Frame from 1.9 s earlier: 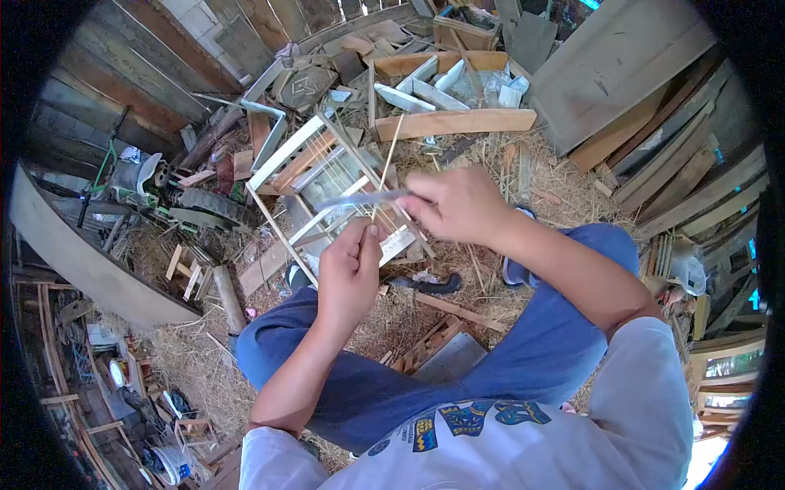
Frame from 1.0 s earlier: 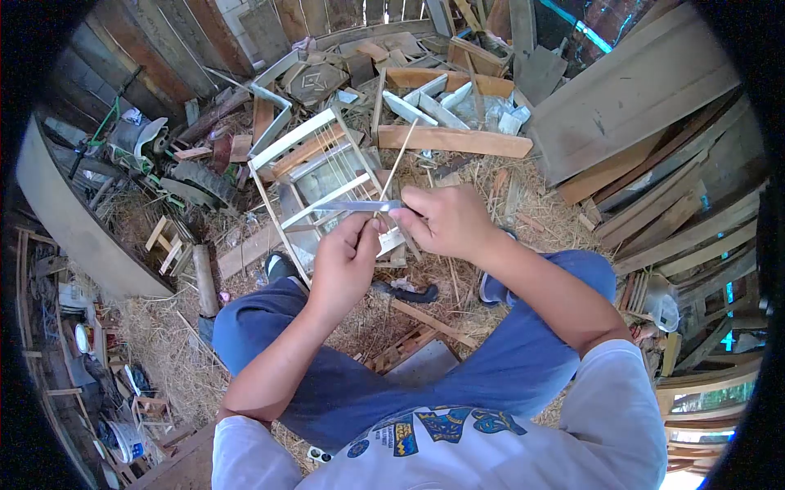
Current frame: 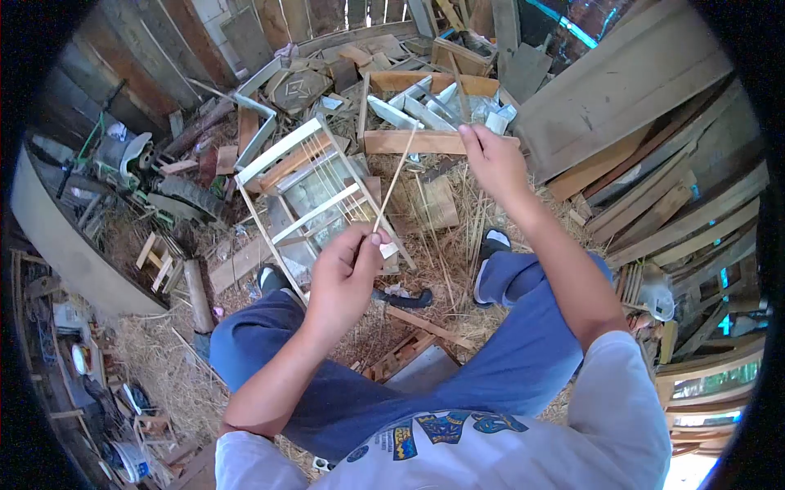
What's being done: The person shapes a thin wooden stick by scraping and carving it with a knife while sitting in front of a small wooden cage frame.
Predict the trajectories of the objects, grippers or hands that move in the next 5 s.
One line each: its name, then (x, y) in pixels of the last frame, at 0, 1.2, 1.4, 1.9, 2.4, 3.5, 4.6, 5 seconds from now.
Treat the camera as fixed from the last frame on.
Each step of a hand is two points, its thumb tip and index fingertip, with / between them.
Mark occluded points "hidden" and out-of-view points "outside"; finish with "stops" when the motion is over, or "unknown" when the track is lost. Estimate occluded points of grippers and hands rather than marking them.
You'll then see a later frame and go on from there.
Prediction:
thin wooden stick: (391, 189) (385, 189) (379, 183) (385, 186) (380, 185) (379, 202) (370, 193) (377, 200)
knife with dark handle: (466, 116) (456, 102) (390, 185) (399, 192) (394, 195) (408, 161) (412, 154) (403, 171)
left hand: (377, 237)/(385, 243) (370, 240)/(377, 244) (366, 228)/(375, 238) (370, 233)/(377, 235) (372, 232)/(379, 240) (364, 241)/(373, 257) (362, 222)/(374, 238) (369, 227)/(379, 238)
right hand: (461, 133)/(469, 143) (448, 125)/(455, 133) (398, 196)/(411, 192) (410, 185)/(426, 190) (401, 198)/(421, 198) (414, 173)/(427, 175) (425, 164)/(438, 175) (411, 178)/(434, 190)

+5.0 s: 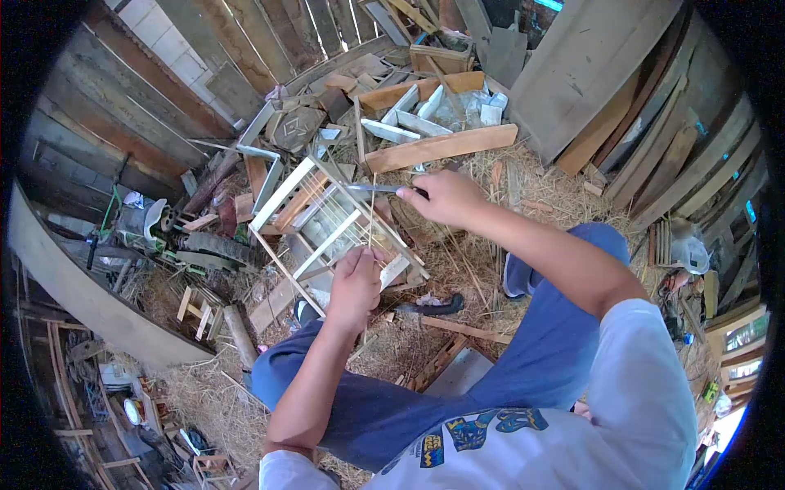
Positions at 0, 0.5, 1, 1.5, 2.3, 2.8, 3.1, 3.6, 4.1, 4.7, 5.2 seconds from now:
thin wooden stick: (372, 223) (369, 224) (364, 217) (368, 216) (367, 221) (367, 216) (361, 214) (367, 220) (351, 211) (373, 212) (368, 218)
knife with dark handle: (394, 189) (395, 184) (392, 198) (384, 220) (375, 238) (428, 123) (372, 239) (384, 202) (420, 144) (379, 231) (379, 227)
left hand: (370, 249)/(381, 257) (366, 254)/(379, 262) (358, 250)/(371, 258) (364, 256)/(372, 269) (363, 264)/(372, 277) (359, 263)/(372, 276) (357, 259)/(369, 267) (361, 265)/(372, 273) (347, 259)/(357, 262) (365, 258)/(375, 261) (360, 264)/(369, 269)
right hand: (402, 194)/(428, 199) (411, 181)/(413, 180) (403, 206)/(420, 206) (395, 229)/(414, 222) (385, 239)/(406, 234) (422, 148)/(437, 154) (380, 244)/(405, 237) (391, 211)/(410, 212) (407, 173)/(422, 184) (386, 237)/(415, 231) (389, 228)/(413, 225)

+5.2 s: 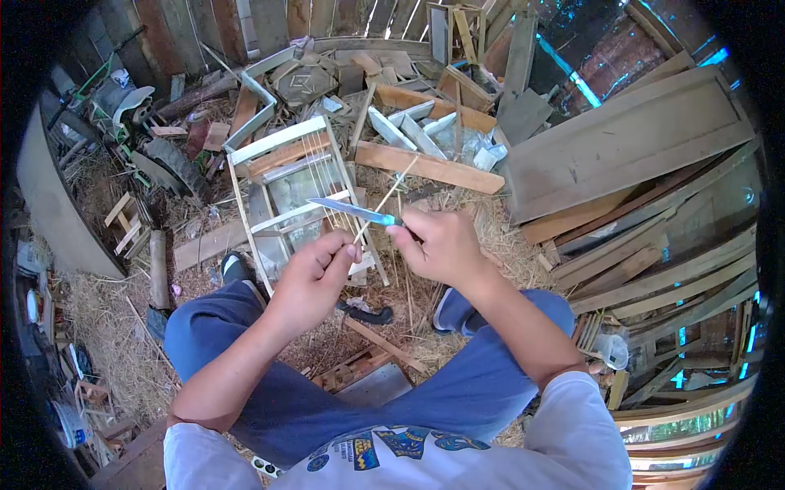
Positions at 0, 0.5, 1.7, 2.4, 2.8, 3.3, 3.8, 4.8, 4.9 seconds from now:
knife with dark handle: (384, 219) (462, 145) (443, 159) (405, 186) (372, 233) (385, 223) (428, 175) (426, 169) (449, 158)
right hand: (395, 226)/(415, 232) (460, 159)/(464, 175) (438, 175)/(446, 193) (409, 202)/(429, 213) (381, 237)/(404, 238) (396, 231)/(415, 232) (432, 187)/(439, 200) (416, 191)/(432, 204) (444, 167)/(450, 182)

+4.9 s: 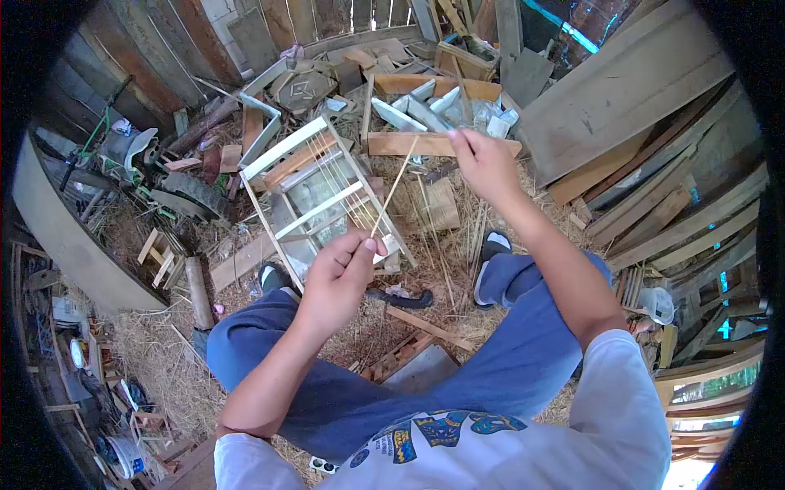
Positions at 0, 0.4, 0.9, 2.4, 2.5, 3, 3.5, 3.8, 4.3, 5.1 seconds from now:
thin wooden stick: (390, 196) (391, 195) (387, 196) (386, 185) (380, 188) (377, 183) (382, 190) (385, 190) (381, 192) (384, 197)
knife with dark handle: (448, 130) (389, 211) (403, 189) (398, 191) (407, 171) (431, 144) (399, 185) (409, 158) (424, 151) (385, 209)
left hand: (370, 239)/(382, 253) (375, 240)/(388, 254) (370, 234)/(381, 252) (368, 227)/(377, 236) (363, 225)/(372, 233) (362, 227)/(373, 240) (366, 233)/(376, 244) (365, 235)/(373, 246) stops
right hand: (444, 139)/(455, 153) (402, 213)/(427, 214) (411, 198)/(436, 203) (404, 206)/(429, 207) (413, 183)/(433, 189) (439, 156)/(449, 174) (406, 196)/(424, 203) (418, 175)/(437, 186) (436, 153)/(444, 174) (396, 215)/(421, 215)

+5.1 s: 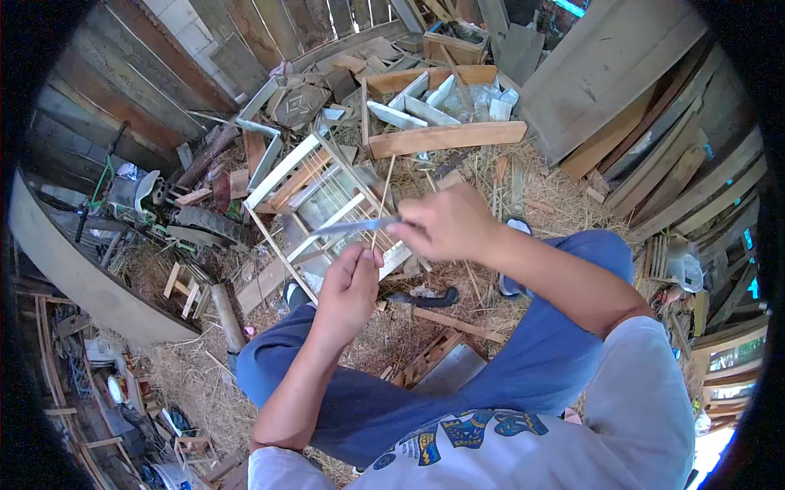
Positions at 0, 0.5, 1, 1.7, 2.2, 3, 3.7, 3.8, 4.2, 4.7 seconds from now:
knife with dark handle: (383, 223) (383, 224) (395, 181) (401, 180) (381, 207) (399, 186) (416, 153) (387, 195) (397, 190) (402, 157)
right hand: (394, 227)/(422, 222) (397, 231)/(422, 226) (401, 205)/(421, 206) (410, 184)/(433, 191) (399, 211)/(424, 212) (401, 213)/(426, 215) (420, 160)/(438, 174) (402, 205)/(424, 210) (403, 206)/(429, 209) (416, 164)/(431, 177)

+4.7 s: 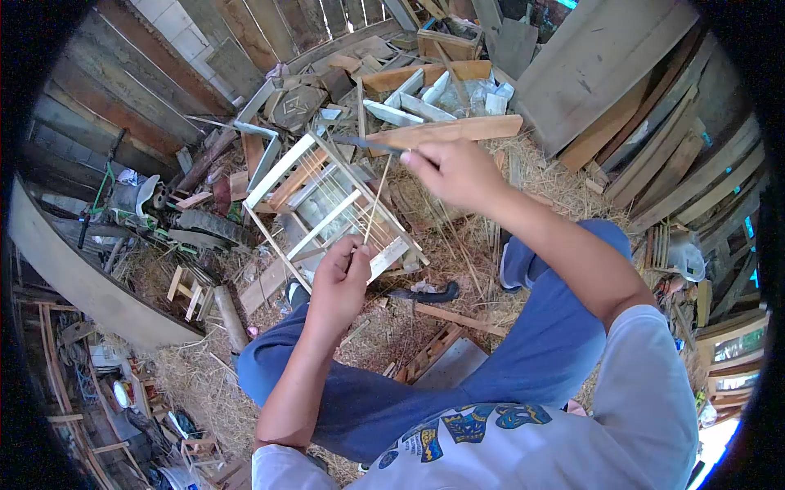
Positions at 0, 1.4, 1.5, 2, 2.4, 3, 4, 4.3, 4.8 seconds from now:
thin wooden stick: (374, 206) (366, 205) (368, 206) (369, 206) (372, 205) (373, 201) (364, 196) (365, 199) (368, 190)
knife with dark handle: (395, 152) (384, 193) (383, 199) (380, 213) (424, 130) (409, 147) (376, 210) (381, 180) (375, 207)
left hand: (366, 247)/(374, 257) (357, 247)/(368, 252) (357, 250)/(366, 251) (356, 250)/(361, 251) (360, 252)/(362, 252) (360, 249)/(362, 248) (356, 245)/(366, 246) (357, 247)/(367, 248) (357, 235)/(370, 239)
right hand: (408, 158)/(424, 170) (396, 200)/(420, 203) (395, 205)/(421, 208) (392, 220)/(417, 217) (422, 145)/(439, 156) (418, 159)/(432, 164) (388, 214)/(410, 207) (394, 188)/(414, 187) (386, 216)/(405, 207)

